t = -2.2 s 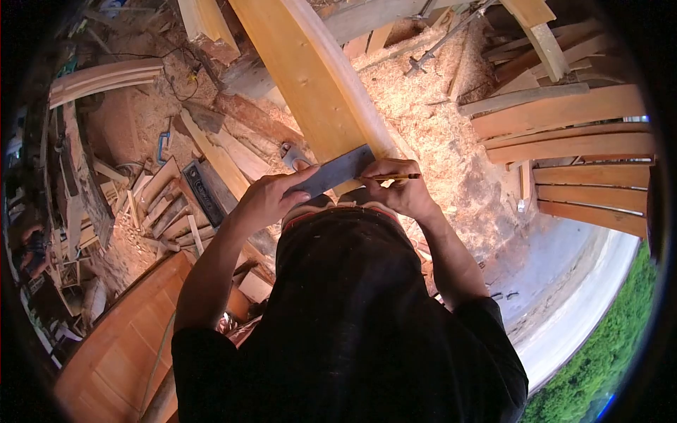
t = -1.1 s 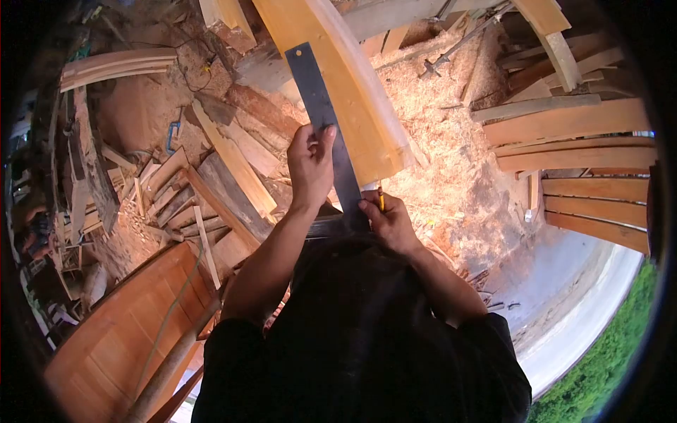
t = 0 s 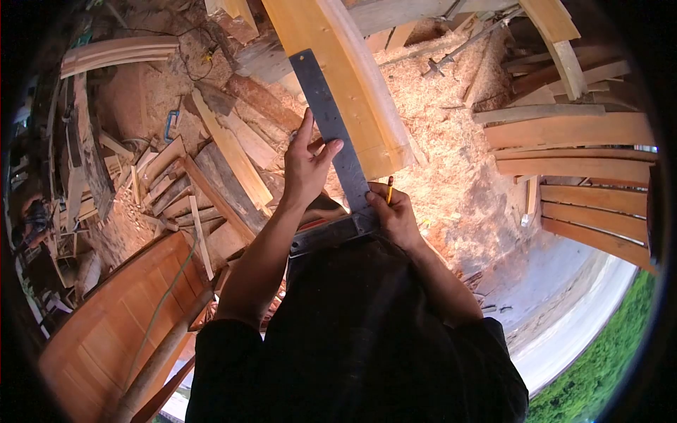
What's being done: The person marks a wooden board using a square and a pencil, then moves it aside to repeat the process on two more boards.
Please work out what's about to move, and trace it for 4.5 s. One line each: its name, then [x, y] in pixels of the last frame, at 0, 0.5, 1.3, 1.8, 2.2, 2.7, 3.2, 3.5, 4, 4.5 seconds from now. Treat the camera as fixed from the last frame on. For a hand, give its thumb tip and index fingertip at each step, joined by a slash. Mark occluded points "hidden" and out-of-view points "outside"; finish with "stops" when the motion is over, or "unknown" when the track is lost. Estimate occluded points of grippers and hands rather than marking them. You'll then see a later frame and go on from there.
metal try square: [346, 159] [344, 158] [346, 157] [338, 145] [357, 131] [427, 122] [390, 112] [310, 119] [308, 125] [314, 136]
yellow pencil: [389, 191] [390, 189] [389, 189] [386, 192] [413, 200] [466, 190] [440, 175] [363, 164] [353, 173] [364, 185]
long pale wooden board: [231, 11] [231, 11] [231, 11] [231, 11] outside outside [241, 32] stops
left hand: [340, 141]/[311, 110] [340, 141]/[311, 111] [341, 142]/[311, 114] [339, 143]/[308, 114] outside/[206, 5] [228, 94]/[233, 87] [234, 101]/[227, 98] [247, 87]/[225, 71] [276, 97]/[259, 69] [291, 116]/[271, 84]
right hand: [368, 196]/[361, 194] [369, 195]/[361, 195] [369, 196]/[361, 196] [365, 197]/[360, 199] [387, 199]/[379, 198] [443, 183]/[435, 184] [411, 172]/[402, 176] [338, 168]/[332, 176] [338, 182]/[334, 176] [344, 192]/[338, 188]

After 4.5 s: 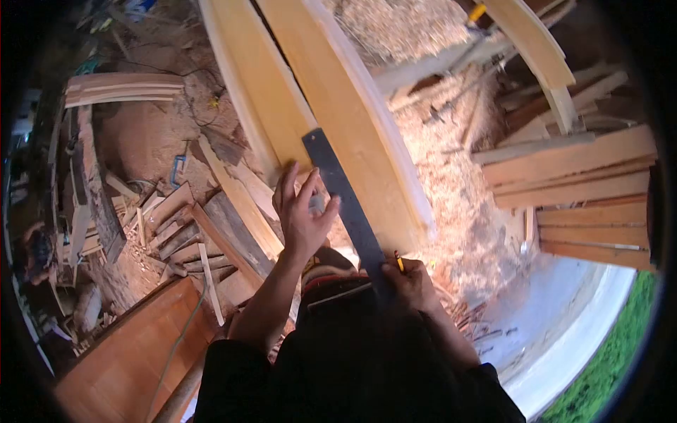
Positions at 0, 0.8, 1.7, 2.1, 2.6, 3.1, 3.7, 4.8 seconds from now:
metal try square: [354, 220] [372, 228] [373, 224] [373, 224] [373, 224] [373, 225] [373, 222] [448, 19]
yellow pencil: [400, 262] [416, 262] [417, 261] [416, 260] [416, 260] [441, 253] [418, 245] hidden
left hand: [336, 203]/[317, 172] [375, 230]/[352, 199] [378, 229]/[351, 201] [377, 229]/[351, 200] [379, 230]/[351, 198] [381, 228]/[351, 197] [381, 228]/[352, 197] [249, 258]/[244, 254]
right hand: [384, 270]/[378, 265] [400, 272]/[391, 267] [400, 271]/[392, 266] [399, 270]/[391, 266] [399, 270]/[390, 265] [419, 245]/[412, 240] [402, 237]/[399, 227] [462, 22]/[453, 26]

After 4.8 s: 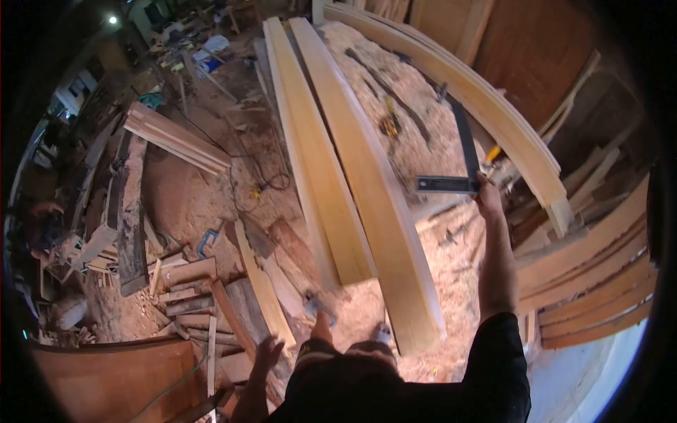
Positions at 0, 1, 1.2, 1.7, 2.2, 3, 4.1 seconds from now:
long pale wooden board: [315, 159] [315, 159] [315, 159] [315, 159] [315, 159] [315, 159] [275, 28]
left hand: [282, 342]/[277, 337] [223, 275]/[220, 276] [220, 244]/[219, 242] [216, 199]/[215, 203] [210, 158]/[206, 163] [226, 69]/[226, 71] [281, 20]/[283, 24]
right hand: [479, 171]/[472, 174] [455, 162]/[457, 167] [456, 164]/[459, 169] [343, 92]/[349, 87] [281, 67]/[287, 57] [267, 36]/[280, 30] [270, 29]/[269, 29]

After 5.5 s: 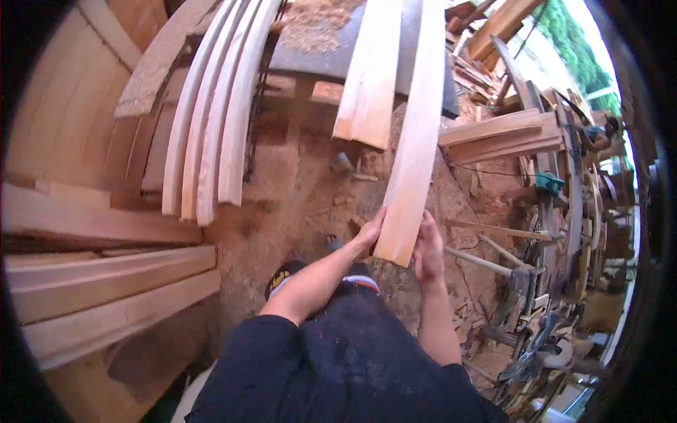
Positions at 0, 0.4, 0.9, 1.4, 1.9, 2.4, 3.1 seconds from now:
long pale wooden board: [373, 58] [373, 58] [373, 58] [381, 41] [363, 48] [387, 85] [396, 113]
long pale wooden board: [421, 122] [421, 119] [437, 106] [450, 104] [456, 116] stops
left hand: [384, 206]/[394, 222] [379, 221]/[361, 236] [413, 235]/[397, 240] [413, 144]/[404, 139] [353, 115]/[354, 120] [400, 239]/[387, 198] [403, 226]/[390, 209]
right hand: [417, 222]/[416, 207] [394, 245]/[400, 233] [430, 240]/[428, 237] [459, 223]/[458, 220] [384, 197]/[413, 170] [365, 256]/[383, 238] [402, 285]/[418, 269]

